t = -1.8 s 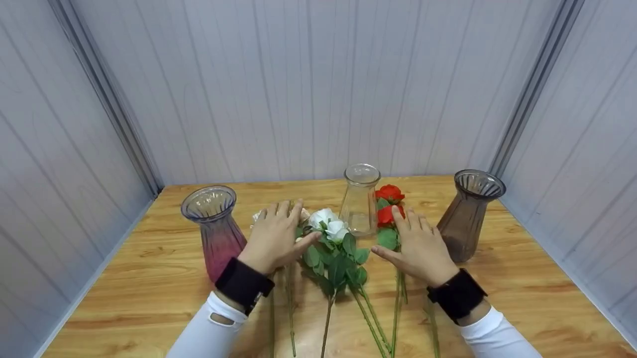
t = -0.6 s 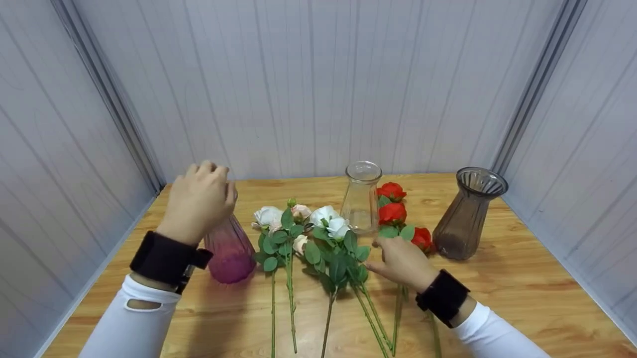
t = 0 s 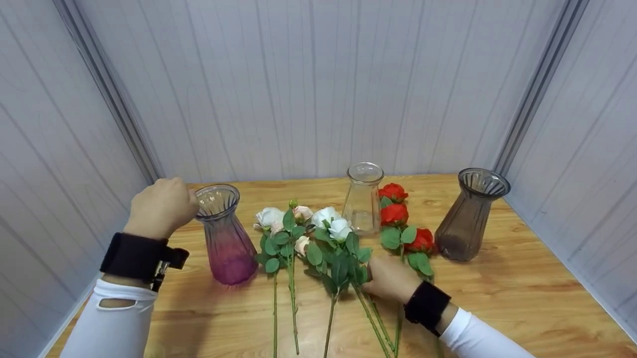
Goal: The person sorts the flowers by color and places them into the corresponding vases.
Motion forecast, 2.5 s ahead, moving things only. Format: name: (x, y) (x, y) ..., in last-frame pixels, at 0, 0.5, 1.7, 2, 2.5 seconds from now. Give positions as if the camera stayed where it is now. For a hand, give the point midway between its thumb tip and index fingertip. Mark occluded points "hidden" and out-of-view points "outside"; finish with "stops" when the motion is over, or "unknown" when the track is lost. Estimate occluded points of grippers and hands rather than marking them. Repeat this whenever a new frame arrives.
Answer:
white rose: (356, 271) (356, 271) (356, 225) (348, 211) (340, 189)
right hand: (367, 285) (365, 279) (354, 233) (344, 228) (329, 206)

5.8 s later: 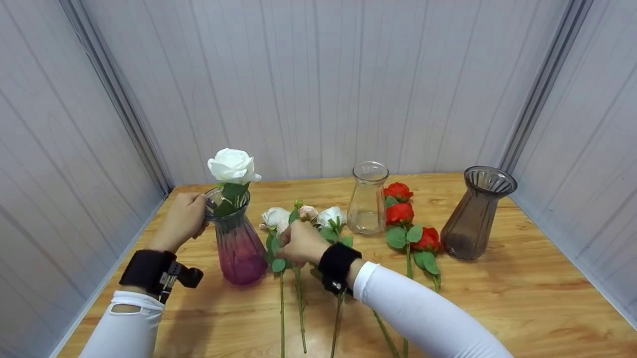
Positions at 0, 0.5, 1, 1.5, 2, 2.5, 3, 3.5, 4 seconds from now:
white rose: (281, 271) (281, 271) (281, 271) (281, 268) (275, 260) (279, 235) (290, 221) (310, 191) (324, 163)
right hand: (276, 254) (277, 283) (281, 293) (281, 285) (275, 280) (275, 258) (283, 236) (295, 201) (309, 168)

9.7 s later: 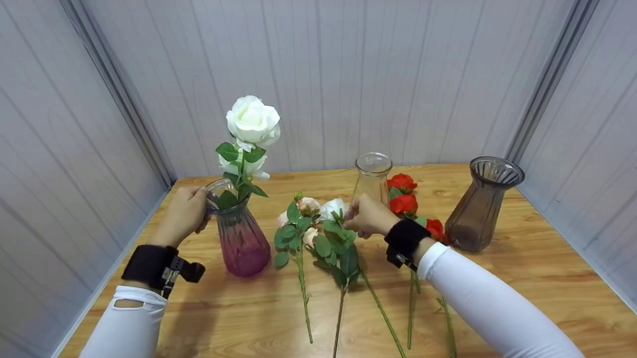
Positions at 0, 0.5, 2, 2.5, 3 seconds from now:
white rose: (351, 255) (351, 255) (354, 226) (345, 206) (344, 193)
right hand: (344, 226) (360, 253) (353, 232) (339, 212) (335, 198)

